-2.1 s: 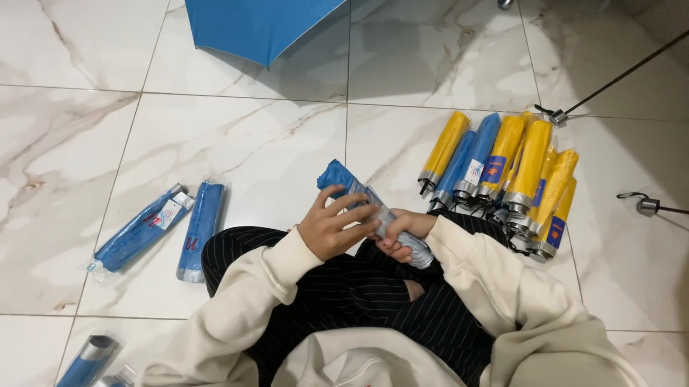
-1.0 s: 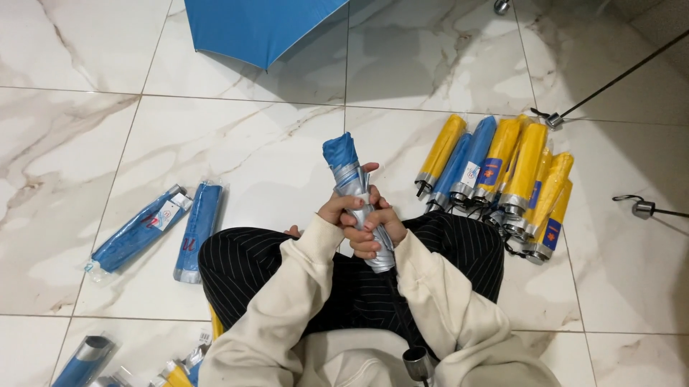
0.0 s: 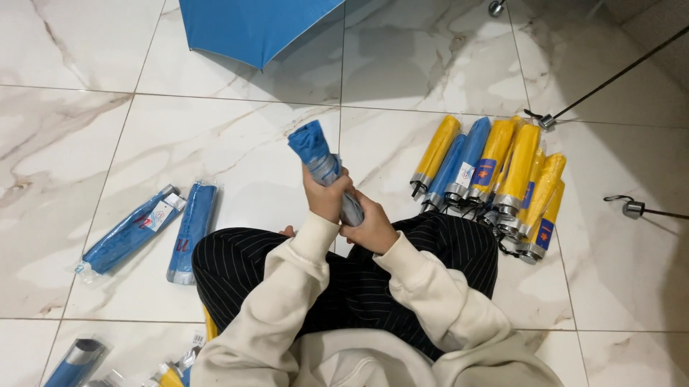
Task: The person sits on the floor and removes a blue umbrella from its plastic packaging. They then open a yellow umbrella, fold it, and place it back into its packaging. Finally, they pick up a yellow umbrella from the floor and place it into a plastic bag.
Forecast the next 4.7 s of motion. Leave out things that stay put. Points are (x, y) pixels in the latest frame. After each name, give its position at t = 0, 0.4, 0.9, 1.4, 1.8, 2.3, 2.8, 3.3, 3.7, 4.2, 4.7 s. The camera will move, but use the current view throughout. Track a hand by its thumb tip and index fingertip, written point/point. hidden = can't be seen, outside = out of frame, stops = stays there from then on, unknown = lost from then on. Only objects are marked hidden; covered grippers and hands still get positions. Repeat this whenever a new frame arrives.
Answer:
blue folding umbrella: (326, 174) (260, 170) (322, 188) (364, 194) (359, 209) (358, 218) (359, 209) (350, 203) (368, 204) stops
blue fabric umbrella sleeve: (192, 233) (192, 233) (192, 233) (192, 233) (192, 233) (192, 233) (192, 233) (192, 233) (192, 233) (183, 220) (241, 129)
clear printed plastic bag: (192, 233) (192, 233) (192, 233) (192, 233) (192, 233) (192, 233) (192, 233) (192, 233) (192, 233) (187, 220) (244, 126)
left hand: (349, 181)/(328, 159) (267, 153)/(206, 164) (251, 156)/(252, 162) (318, 172)/(322, 173) (323, 197)/(321, 202) (327, 199)/(324, 206) (322, 199)/(307, 199) (299, 186)/(289, 177) (184, 216)/(169, 215) (204, 244)/(199, 245) (273, 158)/(263, 154)
right hand: (341, 228)/(341, 207) (388, 221)/(386, 208) (455, 185)/(456, 180) (428, 165)/(415, 158) (404, 180)/(400, 189) (404, 197)/(400, 206) (392, 204)/(402, 193) (374, 204)/(388, 182) (213, 217)/(210, 202) (181, 233)/(182, 218) (286, 166)/(298, 161)

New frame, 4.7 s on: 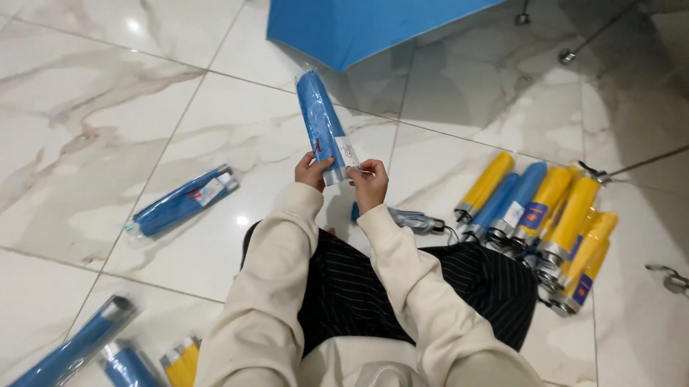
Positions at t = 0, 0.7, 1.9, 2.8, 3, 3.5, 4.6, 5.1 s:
blue folding umbrella: (407, 220) (407, 220) (407, 220) (390, 223) (381, 234) (376, 224) (387, 234) (388, 230)
blue fabric umbrella sleeve: (321, 127) (361, 178) (349, 177) (338, 174) (341, 175) (348, 174) (405, 168) (389, 163)
clear printed plastic bag: (320, 124) (366, 173) (350, 168) stops
left hand: (334, 158)/(324, 152) (373, 189)/(356, 184) (359, 183)/(352, 180) (345, 177)/(343, 180) (349, 179)/(348, 182) (364, 183)/(350, 182) (373, 197)/(375, 188) (373, 196)/(376, 194)
right hand: (349, 170)/(361, 167) (386, 209)/(402, 208) (366, 229)/(357, 214) (396, 231)/(393, 209) (387, 223)/(388, 193) (386, 214)/(385, 195) (399, 213)/(397, 199) (397, 212)/(401, 198)

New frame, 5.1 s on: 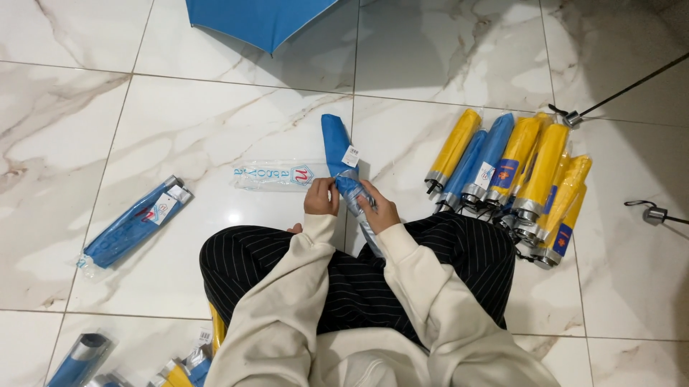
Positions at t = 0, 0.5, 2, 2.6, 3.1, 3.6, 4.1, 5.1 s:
blue folding umbrella: (362, 212) (367, 215) (335, 204) (339, 204) (353, 199) (358, 191) (355, 191) (349, 201)
blue fabric umbrella sleeve: (338, 148) (328, 147) (290, 147) (316, 163) (337, 168) (339, 162) (338, 162) (333, 162)
left hand: (333, 184)/(335, 181) (347, 192)/(347, 187) (333, 183)/(332, 175) (340, 189)/(342, 184) (354, 184)/(364, 196) (349, 195)/(340, 183) (345, 201)/(335, 187) (349, 179)/(334, 186)
right hand: (359, 197)/(361, 181) (366, 193)/(371, 179) (336, 210)/(345, 198) (345, 203)/(357, 190) (366, 191)/(363, 190) (371, 182)/(371, 188) (365, 184)/(362, 189) (355, 209)/(359, 210)

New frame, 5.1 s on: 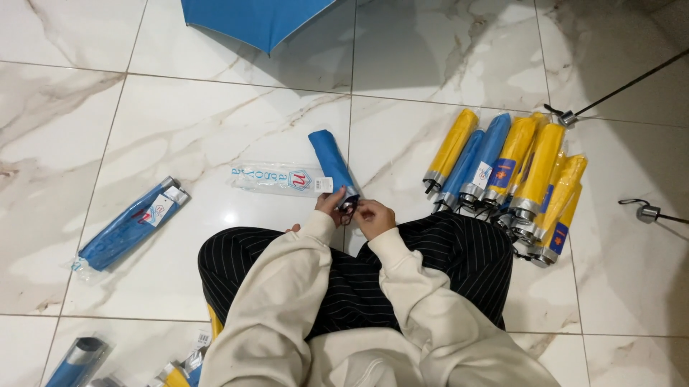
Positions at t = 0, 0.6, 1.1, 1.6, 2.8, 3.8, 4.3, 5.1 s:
blue folding umbrella: (349, 204) (344, 169) (356, 176) (357, 178) (357, 187) (389, 181) (395, 201) (397, 197)
blue fabric umbrella sleeve: (333, 164) (343, 166) (356, 173) (357, 176) (355, 185) (386, 179) (392, 201) (394, 197)
clear printed plastic bag: (278, 178) (278, 178) (278, 178) (278, 178) (273, 179) (296, 213) (308, 216) (302, 208)
left hand: (349, 181)/(333, 189) (353, 205)/(335, 196) (378, 226)/(349, 195) (379, 226)/(353, 197) (310, 197)/(316, 171) (341, 192)/(333, 169) (358, 212)/(357, 182) (360, 211)/(360, 185)
right hand: (355, 212)/(359, 213) (334, 201)/(336, 192) (368, 186)/(369, 181) (361, 181)/(370, 173) (360, 209)/(366, 189) (393, 199)/(397, 178) (404, 215)/(397, 190) (409, 206)/(392, 182)

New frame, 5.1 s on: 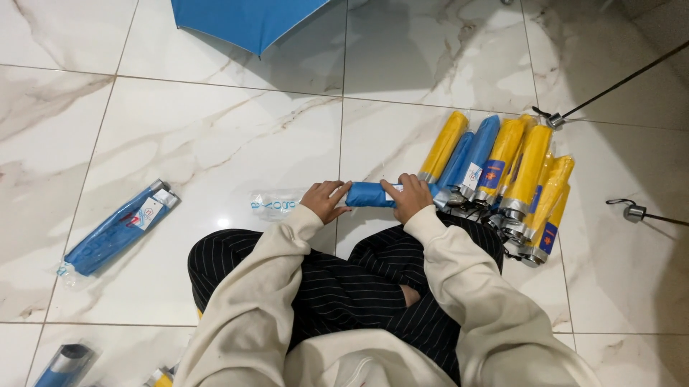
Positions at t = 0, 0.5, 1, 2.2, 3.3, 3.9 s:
blue folding umbrella: (388, 195) (385, 206) (382, 207) (379, 206) (358, 215) (359, 207)
blue fabric umbrella sleeve: (384, 195) (382, 206) (377, 208) (375, 206) (355, 214) (355, 207)
left hand: (351, 209)/(351, 183) (351, 215)/(350, 191) (351, 213)/(347, 198) (335, 213)/(332, 189) (335, 227)/(336, 204) (339, 222)/(336, 198)
right hand: (400, 203)/(382, 180) (396, 216)/(379, 195) (395, 217)/(374, 195) (384, 219)/(380, 199) (358, 218)/(350, 212) (377, 200)/(388, 183)

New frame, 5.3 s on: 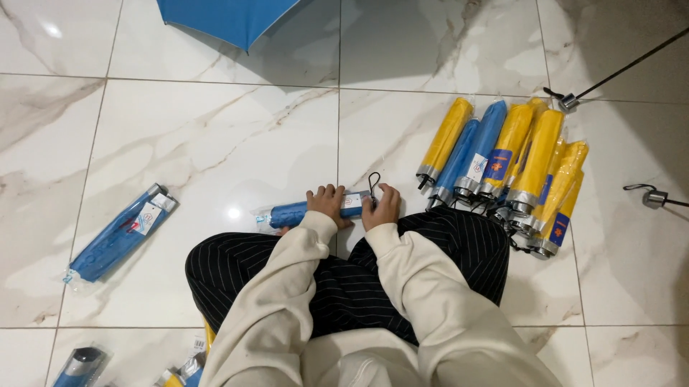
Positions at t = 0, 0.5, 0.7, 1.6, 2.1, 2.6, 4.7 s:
blue folding umbrella: (318, 211) (308, 212) (322, 198) (557, 129) (563, 148) (565, 159) hidden
blue fabric umbrella sleeve: (312, 212) (304, 212) (316, 197) (561, 123) (565, 145) (567, 155) hidden
clear printed plastic bag: (306, 213) (304, 212) (316, 197) (561, 123) (565, 145) (567, 155) hidden
open yellow umbrella: (668, 201) (668, 201) (668, 201) (668, 201) (668, 201) (668, 201) outside
left hand: (351, 224)/(341, 193) (342, 220)/(343, 200) (353, 202)/(358, 201) (506, 197)/(513, 160) (497, 207)/(498, 187) outside outside
right hand: (366, 199)/(379, 185) (346, 211)/(355, 186) (366, 194)/(358, 185) (518, 154)/(545, 138) (513, 180)/(527, 161) outside unknown

